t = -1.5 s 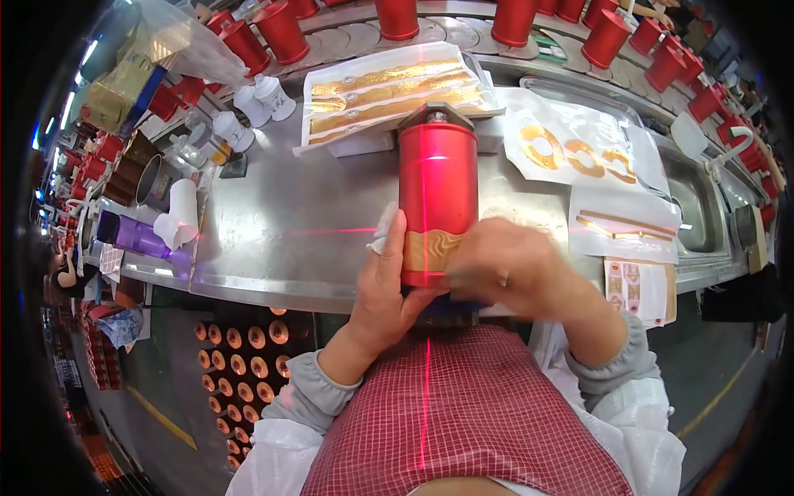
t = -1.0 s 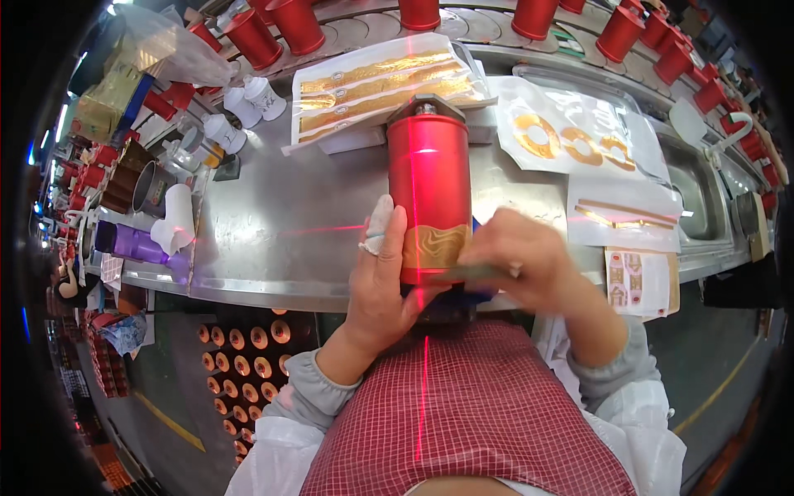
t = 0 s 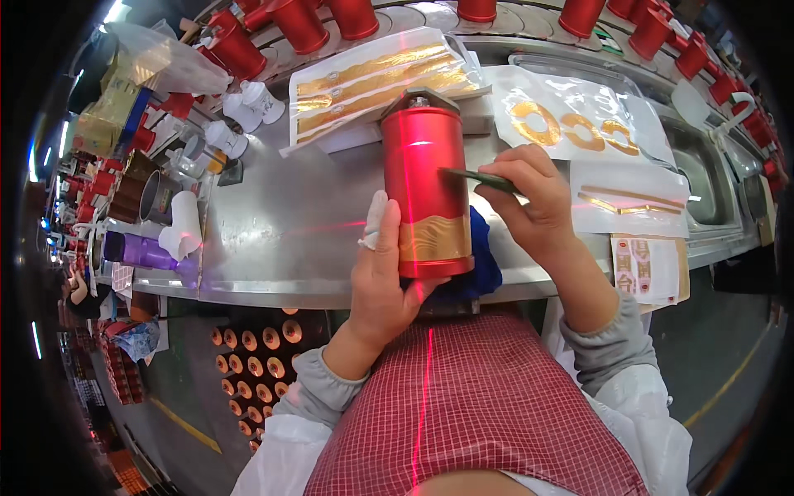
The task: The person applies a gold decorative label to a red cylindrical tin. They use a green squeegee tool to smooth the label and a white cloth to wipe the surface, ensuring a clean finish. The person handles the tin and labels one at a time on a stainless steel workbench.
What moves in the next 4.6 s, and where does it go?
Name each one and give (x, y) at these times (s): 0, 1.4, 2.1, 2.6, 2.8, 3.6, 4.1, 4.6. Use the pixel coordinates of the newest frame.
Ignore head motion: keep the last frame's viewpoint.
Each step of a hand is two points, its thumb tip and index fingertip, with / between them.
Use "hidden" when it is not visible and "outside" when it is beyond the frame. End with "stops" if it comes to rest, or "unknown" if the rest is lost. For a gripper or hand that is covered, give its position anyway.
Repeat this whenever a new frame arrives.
green squeegee: (481, 179) (486, 203) (474, 226) (472, 208) (483, 184) (478, 226) (483, 260) hidden
left hand: (446, 275)/(391, 203) (435, 275)/(379, 208) (452, 271)/(431, 224) (443, 272)/(399, 218) (435, 273)/(393, 220) (417, 278)/(369, 218) (425, 278)/(382, 221) (403, 270)/(370, 213)
right hand: (473, 237)/(473, 216) (480, 246)/(477, 229) (479, 240)/(479, 219) (477, 220)/(474, 201) (479, 228)/(476, 210) (481, 236)/(480, 220) (484, 254)/(481, 236) (634, 210)/(619, 189)

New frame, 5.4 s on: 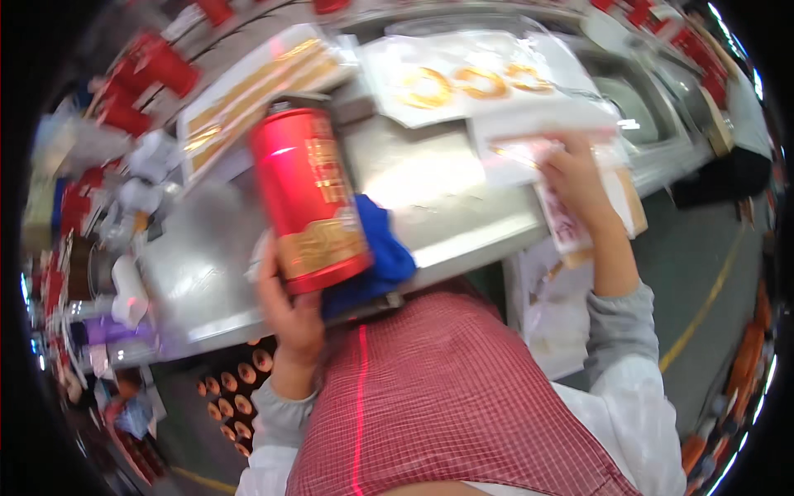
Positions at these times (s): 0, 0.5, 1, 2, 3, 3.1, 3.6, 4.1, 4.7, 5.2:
red cylindrical tin: (310, 198) (307, 196) (289, 202) (308, 195) (308, 196) (308, 194) (301, 195) (297, 198) (306, 188) (303, 193)
green squeegee: hidden (474, 212) hidden hidden hidden hidden hidden hidden (482, 244) hidden
thin gold strip label: (527, 151) (246, 304) (230, 336) (211, 333) (232, 323) (240, 319) (282, 300) (284, 303) (354, 273) (342, 283)
left hand: (312, 289)/(268, 240) (343, 283)/(277, 235) (307, 281)/(307, 283) (313, 263)/(295, 238) (315, 263)/(287, 229) (313, 264)/(284, 228) (332, 301)/(326, 300) (336, 284)/(289, 257) (361, 283)/(359, 271) (335, 299)/(335, 299)
right hand: (548, 168)/(550, 162) (440, 236)/(442, 224) (376, 268)/(380, 252) (403, 249)/(406, 240) (397, 248)/(403, 249) (400, 252)/(410, 256) (412, 248)/(426, 248) (409, 247)/(423, 246) (439, 231)/(453, 234) (454, 239)/(465, 236)

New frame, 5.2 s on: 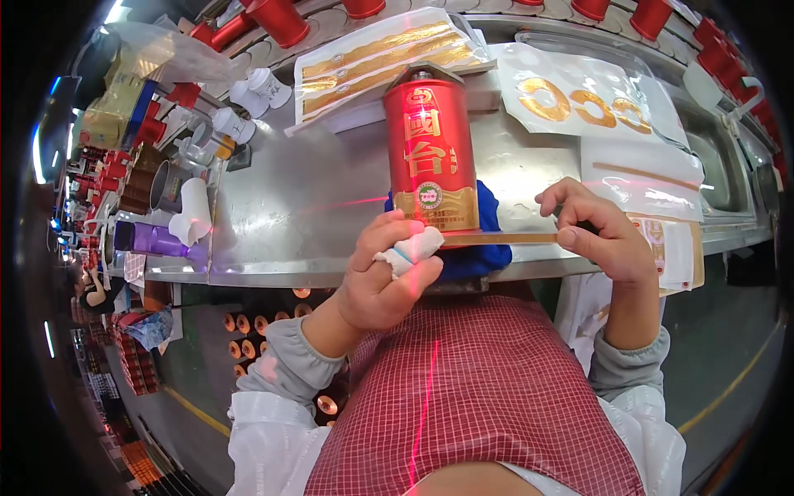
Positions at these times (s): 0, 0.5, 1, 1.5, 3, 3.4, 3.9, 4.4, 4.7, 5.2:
thin gold strip label: (494, 238) (502, 235) (480, 237) (495, 233) (480, 234) (482, 232) (469, 234) stops
left hand: (431, 267)/(437, 265) (448, 264)/(464, 260) (421, 258)/(417, 238) (449, 264)/(465, 262) (426, 263)/(437, 272) (433, 262)/(449, 268) (420, 267)/(430, 268) (420, 270)/(430, 269) (424, 264)/(435, 269) (428, 268)/(444, 272)
right hand: (558, 240)/(564, 241) (548, 235)/(557, 239) (544, 230)/(554, 235) (542, 226)/(548, 233) (527, 228)/(535, 236) (524, 228)/(533, 235) (515, 234)/(529, 239) (505, 235)/(521, 240) (501, 235)/(519, 239) (493, 236)/(510, 240)

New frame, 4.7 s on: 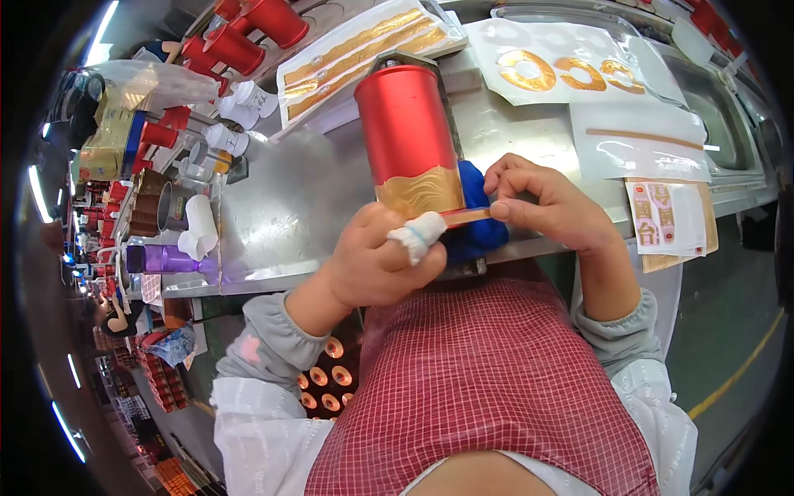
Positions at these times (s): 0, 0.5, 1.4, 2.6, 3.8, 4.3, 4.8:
thin gold strip label: (459, 217) (455, 219) (434, 227) (438, 226) (429, 226) (426, 227) hidden
left hand: (418, 253)/(428, 257) (422, 257)/(437, 258) (419, 227)/(378, 176) (423, 216)/(371, 167) (422, 236)/(377, 188) (427, 243)/(394, 208) (445, 240)/(456, 212)
right hand: (491, 215)/(511, 217) (483, 217)/(502, 219) (463, 234)/(455, 167) unknown

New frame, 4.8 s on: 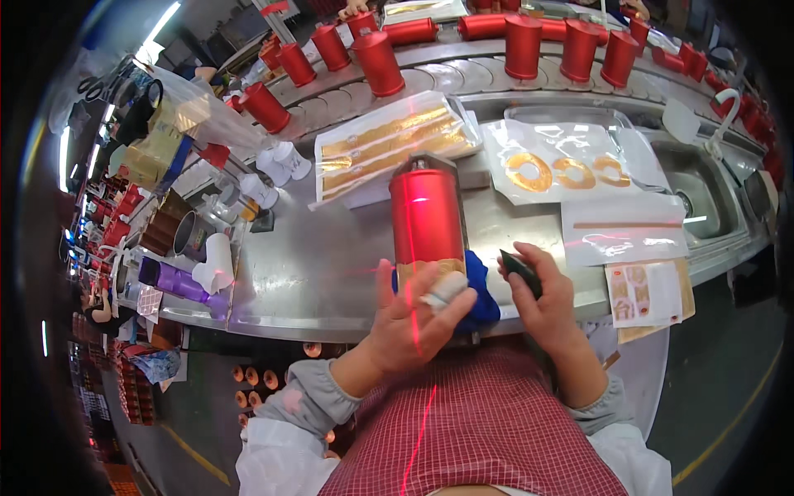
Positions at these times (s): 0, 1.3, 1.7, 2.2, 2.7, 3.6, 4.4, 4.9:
red cylindrical tin: (428, 232) (425, 235) (428, 237) (416, 240) (402, 260) (406, 258) (397, 267) (400, 268)
green squeegee: (520, 273) (473, 293) (469, 299) hidden hidden hidden hidden hidden
thin gold strip label: hidden (427, 300) (425, 302) (416, 305) (409, 333) (414, 330) (404, 340) (417, 332)
small square gold character label: hidden hidden hidden hidden hidden hidden (646, 169) (626, 164)
left hand: (448, 313)/(460, 291) (433, 308)/(402, 258) (425, 309)/(398, 263) (396, 304)/(378, 268) (383, 328)/(366, 287) (390, 324)/(367, 283) (376, 325)/(359, 290) (392, 338)/(360, 294)
right hand: (498, 284)/(502, 250) (467, 280)/(473, 269) (462, 284)/(468, 270) (549, 254)/(540, 226) (671, 197)/(665, 176) (658, 174)/(659, 169) (654, 150)/(654, 158) (640, 134)/(642, 132)

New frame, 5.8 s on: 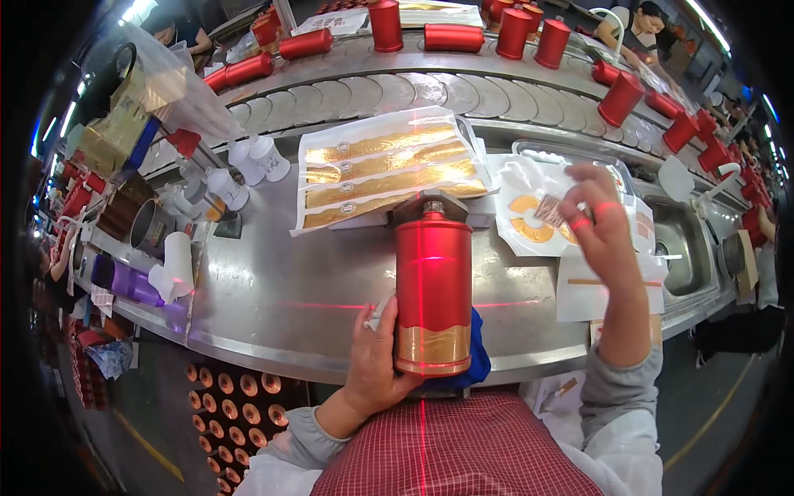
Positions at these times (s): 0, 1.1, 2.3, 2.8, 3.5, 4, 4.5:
red cylindrical tin: (433, 295) (426, 291) (424, 293) (424, 291) (422, 291) (422, 292) (443, 283)
green squeegee: hidden hidden hidden (444, 222) (481, 226) (528, 284) hidden
thin gold strip label: (433, 367) (426, 366) (422, 367) (423, 364) (421, 364) (420, 363) (447, 346)
small square gold character label: (552, 211) (433, 270) (431, 271) (433, 269) (432, 269) (430, 266) (457, 249)
left hand: (435, 367)/(391, 298) (419, 259)/(394, 222) (418, 266)/(392, 223) (396, 252)/(393, 220) (366, 273)/(389, 226) (417, 331)/(439, 283) (410, 196)/(425, 191)
right hand: (562, 206)/(570, 205) (450, 258)/(464, 248) (439, 269)/(461, 249) (455, 246)/(459, 233) (470, 246)/(476, 238) (530, 274)/(525, 254) (461, 343)/(482, 285)

